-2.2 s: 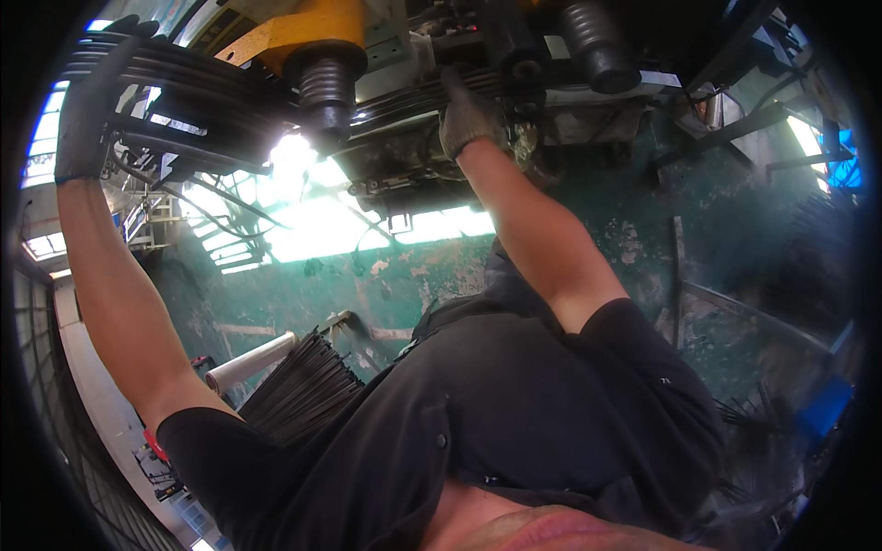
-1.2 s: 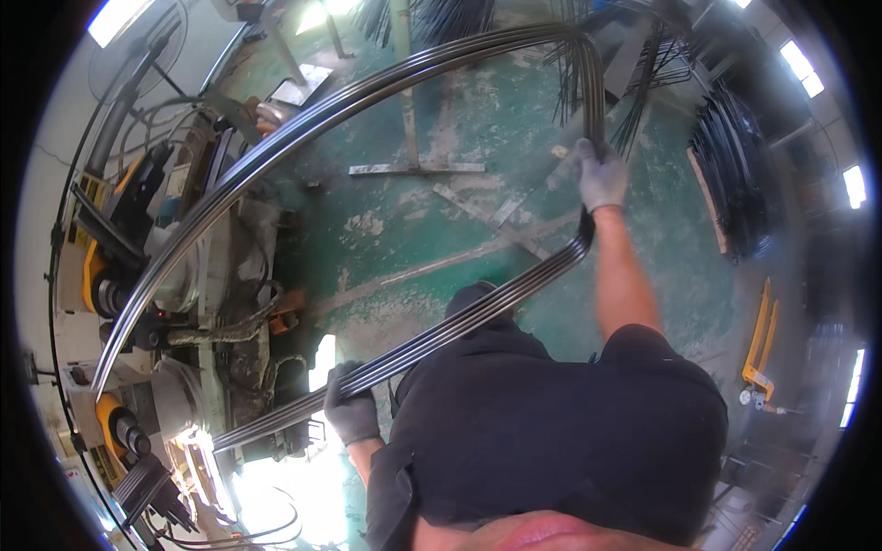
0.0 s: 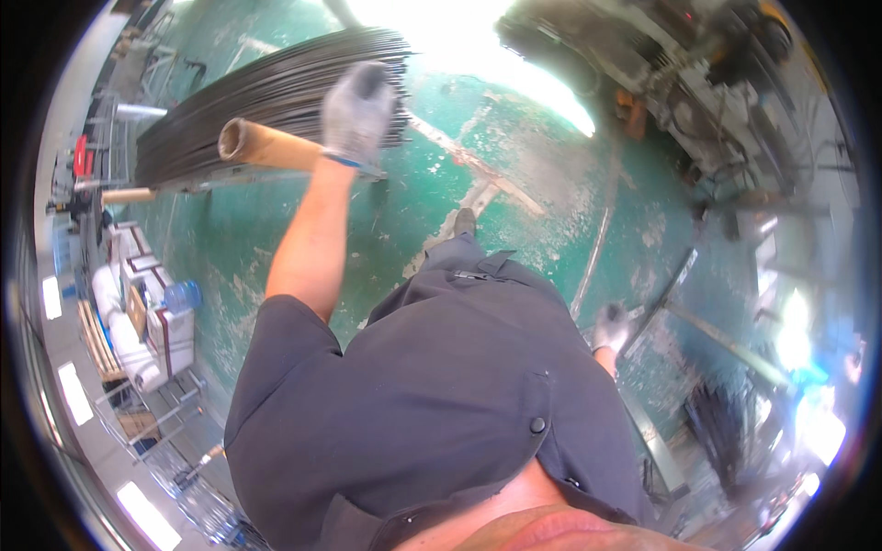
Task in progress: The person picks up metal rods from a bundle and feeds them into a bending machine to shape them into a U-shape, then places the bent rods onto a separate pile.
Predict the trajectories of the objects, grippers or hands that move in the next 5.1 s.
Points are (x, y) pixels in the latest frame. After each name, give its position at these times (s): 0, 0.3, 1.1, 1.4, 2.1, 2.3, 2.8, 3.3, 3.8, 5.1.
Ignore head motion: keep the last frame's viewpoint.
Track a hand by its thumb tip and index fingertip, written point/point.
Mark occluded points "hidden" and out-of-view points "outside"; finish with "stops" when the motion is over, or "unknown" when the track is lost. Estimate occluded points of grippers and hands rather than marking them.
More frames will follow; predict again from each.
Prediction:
bunch of dark metal rods: hidden hidden hidden (323, 124) (298, 99) (317, 99) (402, 140) (496, 87) (600, 13) outside
left hand: (386, 88)/(387, 74) (237, 116)/(234, 120) (225, 126)/(231, 129) (226, 128)/(231, 131) (231, 101)/(228, 96) (308, 73)/(300, 64) (328, 102)/(339, 101) outside outside outside
right hand: (601, 312)/(609, 309) (555, 159)/(564, 145) (376, 104)/(379, 93) (378, 102)/(381, 104) (345, 81)/(367, 82) (388, 68)/(413, 70) (653, 177)/(663, 171) (690, 151)/(693, 152) (706, 87)/(708, 85) (715, 5)/(712, 8)

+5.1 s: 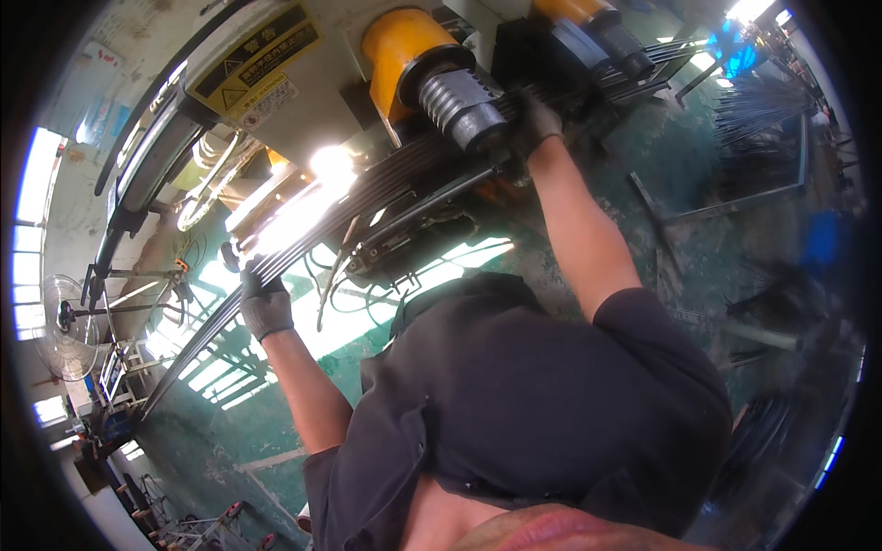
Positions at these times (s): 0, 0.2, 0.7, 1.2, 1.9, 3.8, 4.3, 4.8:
bunch of dark metal rods: (448, 145) (448, 144) (459, 146) (478, 133) (470, 143) (513, 100) stops
left hand: (248, 272)/(247, 260) (277, 259)/(274, 243) (262, 260)/(265, 250) (249, 269)/(250, 258) (234, 293)/(243, 271) (362, 278)/(350, 274) (389, 259)/(384, 257) (389, 293)/(393, 290)
right hand: (509, 88)/(505, 92) (500, 96)/(496, 101) (510, 95)/(505, 97) (531, 94)/(537, 84) (443, 88)/(448, 90) (557, 187)/(560, 194) (580, 230)/(583, 239) (551, 163)/(545, 163)

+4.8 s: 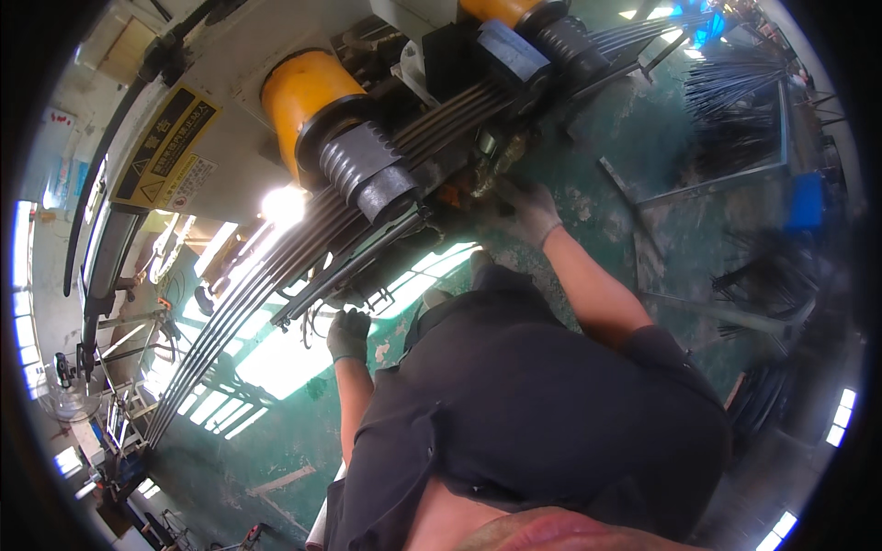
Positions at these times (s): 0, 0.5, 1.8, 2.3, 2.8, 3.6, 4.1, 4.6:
bunch of dark metal rods: (441, 127) (446, 125) (459, 132) (472, 123) (474, 117) (474, 117) (460, 137) (444, 143)
left hand: (355, 325)/(358, 322) (223, 350)/(227, 322) unknown
right hand: (501, 185)/(496, 183) (469, 80)/(454, 80) (466, 79)/(455, 82) (462, 82)/(452, 84) (445, 101)/(445, 90) (439, 105)/(446, 90) (433, 130)/(427, 116) (427, 134)/(427, 124)

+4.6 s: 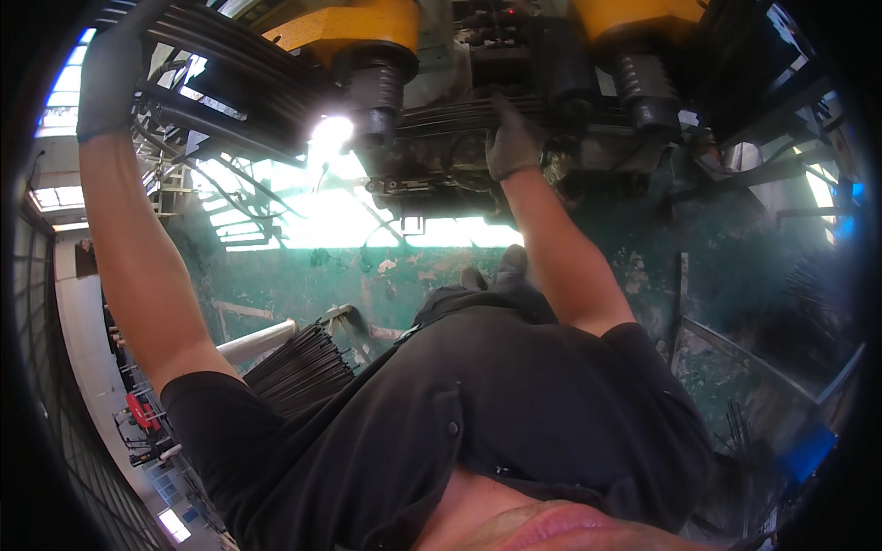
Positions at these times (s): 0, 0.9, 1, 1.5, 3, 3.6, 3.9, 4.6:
bunch of dark metal rods: (475, 116) (615, 310) (642, 402) outside hidden hidden hidden hidden
left hand: (157, 24)/outside (167, 248)/(159, 214) (186, 272)/(178, 246) (537, 392)/(549, 388) (289, 477)/(289, 475) stops
right hand: (493, 105)/(502, 97) (573, 263)/(580, 260) (635, 346)/(633, 348) outside/(663, 550) (482, 387)/(486, 371) (333, 378)/(314, 351) (334, 370)/(336, 366) (330, 385)/(336, 374)

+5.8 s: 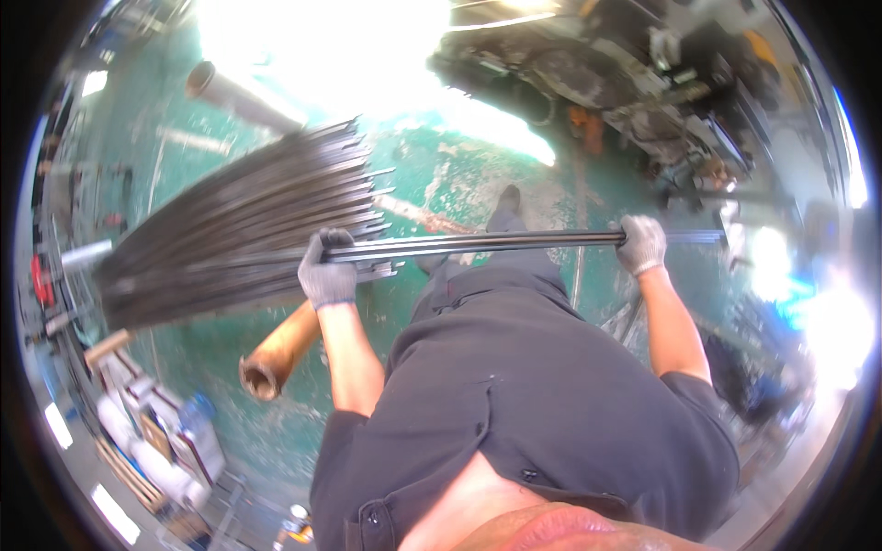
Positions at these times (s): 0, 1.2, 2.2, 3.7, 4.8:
bunch of dark metal rods: (413, 247) (585, 55) (608, 38) (646, 60) (637, 65)
left hand: (315, 238)/(320, 234) outside outside outside outside
right hand: (616, 225)/(627, 234) (727, 121)/(720, 117) (687, 31)/(682, 37) (703, 51)/(703, 58) (695, 53)/(690, 54)

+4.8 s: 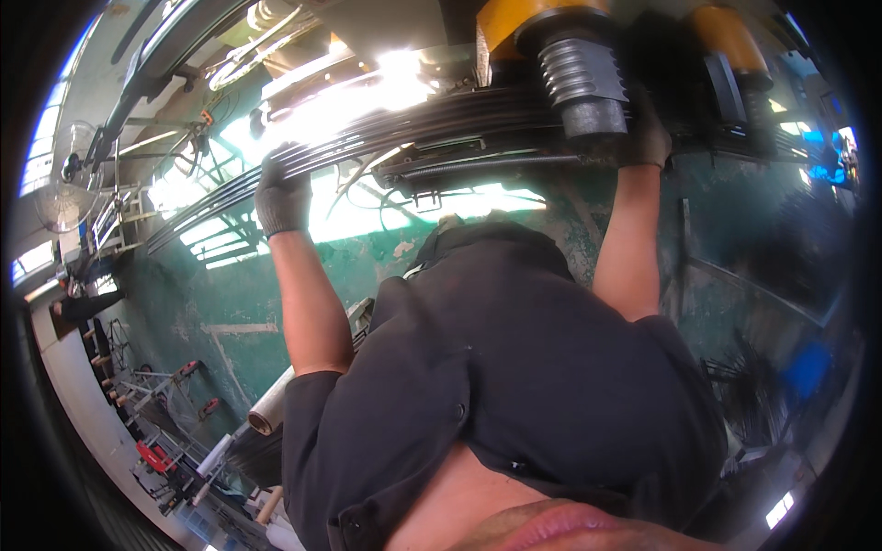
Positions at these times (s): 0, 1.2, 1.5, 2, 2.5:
bunch of dark metal rods: (572, 107) (475, 120) (470, 115) (659, 127) (579, 161)
left hand: (272, 159)/(278, 146) (150, 241)/(159, 229) (150, 251)/(155, 237) (185, 228)/(195, 213) (428, 178)/(431, 172)
right hand: (638, 89)/(631, 85) (599, 258)/(594, 268) (597, 229)/(587, 242) (610, 242)/(606, 253) (617, 208)/(619, 205)

